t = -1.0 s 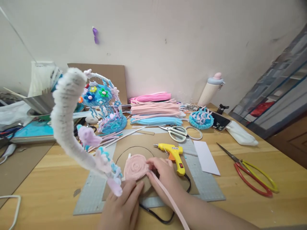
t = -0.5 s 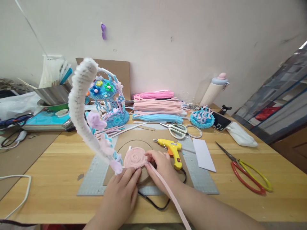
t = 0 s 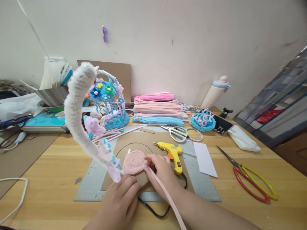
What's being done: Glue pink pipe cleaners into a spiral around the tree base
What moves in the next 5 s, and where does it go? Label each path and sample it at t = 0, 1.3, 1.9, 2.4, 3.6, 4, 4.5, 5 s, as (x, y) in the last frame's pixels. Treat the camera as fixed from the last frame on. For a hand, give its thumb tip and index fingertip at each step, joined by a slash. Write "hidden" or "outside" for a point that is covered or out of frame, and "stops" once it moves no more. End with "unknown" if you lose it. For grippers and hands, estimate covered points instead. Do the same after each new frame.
round cardboard base with white pipe-cleaner tree: (134, 165) (134, 165) (134, 166) (135, 164) (139, 153) (139, 151) (138, 151) (138, 155)
pink pipe cleaner: (166, 194) (165, 191) (169, 195) (167, 194) (135, 189) (120, 186) (123, 179) (117, 175)
left hand: (133, 189)/(143, 188) (115, 177)/(115, 167) (117, 179)/(116, 165) (130, 184)/(121, 164) (122, 164)/(133, 158) (135, 169)/(140, 172) (133, 167)/(140, 170) (128, 168)/(131, 170)
right hand: (149, 169)/(143, 160) (148, 168)/(144, 161) (147, 168)/(144, 160) (148, 171)/(144, 163) (151, 172)/(141, 166) (151, 176)/(140, 167) (159, 159)/(146, 151) (156, 169)/(145, 161)

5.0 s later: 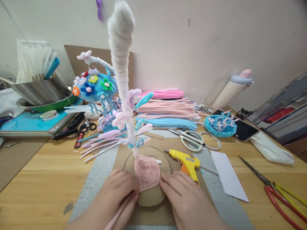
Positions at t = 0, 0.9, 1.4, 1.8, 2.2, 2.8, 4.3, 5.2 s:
pink pipe cleaner: (121, 210) (114, 215) (108, 218) (99, 220) (90, 210) (116, 166) (122, 160) (134, 221)
left hand: (135, 196)/(140, 200) (136, 195)/(137, 196) (138, 194)/(136, 195) (135, 193)/(136, 198) (137, 188)/(136, 191) (139, 185)/(138, 187) (134, 180)/(134, 182) (135, 199)/(146, 195)
right hand: (173, 196)/(157, 183) (167, 200)/(155, 191) (168, 200)/(156, 194) (170, 205)/(148, 188) (168, 208)/(147, 189) (168, 207)/(147, 189) (162, 206)/(143, 188) (156, 208)/(144, 190)

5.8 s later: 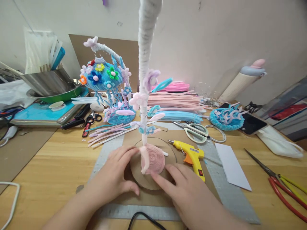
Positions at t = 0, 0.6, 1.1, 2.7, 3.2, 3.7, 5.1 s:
pink pipe cleaner: (145, 160) (181, 144) stops
yellow hot glue gun: (192, 155) (187, 152) (225, 198) (198, 174) (198, 174) (198, 174) (190, 183)
left hand: (142, 191)/(141, 151) (153, 195)/(146, 172) (135, 154)/(137, 147) (145, 176)/(146, 154) (145, 175)/(147, 152) (144, 173)/(147, 150) (146, 176)/(147, 153)
right hand: (173, 189)/(151, 174) (187, 160)/(190, 146) (231, 209)/(208, 193) (191, 178)/(186, 178) unknown

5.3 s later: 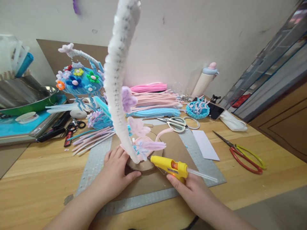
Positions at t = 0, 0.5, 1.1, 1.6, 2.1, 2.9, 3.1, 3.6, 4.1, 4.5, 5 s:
round cardboard base with white pipe-cleaner tree: (143, 151) (144, 152) (144, 152) (143, 152) (143, 152) (143, 152) (143, 152) (143, 152) (142, 150) (139, 146) (142, 156)
pink pipe cleaner: (162, 133) (162, 133) (162, 133) (162, 133) (162, 133) (162, 133) (162, 133) (162, 133) (162, 133) (156, 136) (130, 171)
yellow hot glue gun: (172, 167) (166, 172) (168, 172) (171, 168) (176, 161) (180, 157) (179, 158) (188, 144) (179, 140) stops
left hand: (138, 171)/(136, 151) (137, 171)/(136, 150) (138, 171)/(136, 151) (138, 171)/(136, 150) (137, 171)/(136, 151) (137, 171)/(136, 150) (137, 171)/(136, 150) (139, 170)/(135, 150) (134, 166)/(132, 149) (129, 165)/(130, 143) (123, 149)/(126, 141)
right hand: (168, 173)/(163, 167) (162, 179)/(156, 172) (165, 177)/(159, 169) (167, 174)/(162, 167) (172, 167)/(167, 161) (174, 162)/(172, 161) (174, 162)/(173, 162) (188, 149)/(183, 146) (169, 145)/(161, 146) (163, 148)/(151, 140) (165, 170)/(152, 169)

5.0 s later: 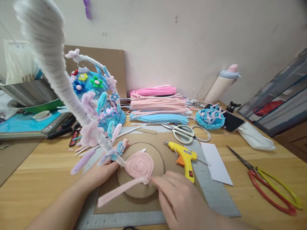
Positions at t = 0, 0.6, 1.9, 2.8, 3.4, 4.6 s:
round cardboard base with white pipe-cleaner tree: (141, 167) (140, 169) (147, 182) stops
pink pipe cleaner: (122, 189) (114, 157) (120, 167) (122, 154) (132, 157) (131, 159)
right hand: (162, 190)/(149, 185) (168, 191)/(154, 176) (142, 200)/(131, 187) (144, 204)/(129, 193) (142, 209)/(132, 193) (135, 219)/(128, 193)

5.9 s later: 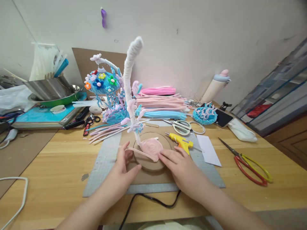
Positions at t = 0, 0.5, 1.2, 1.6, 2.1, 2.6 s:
pink pipe cleaner: (136, 151) (129, 157) (135, 145) (139, 153) stops
left hand: (142, 164)/(130, 143) (145, 167)/(148, 153) (147, 155)/(153, 155) (147, 158)/(153, 160) stops

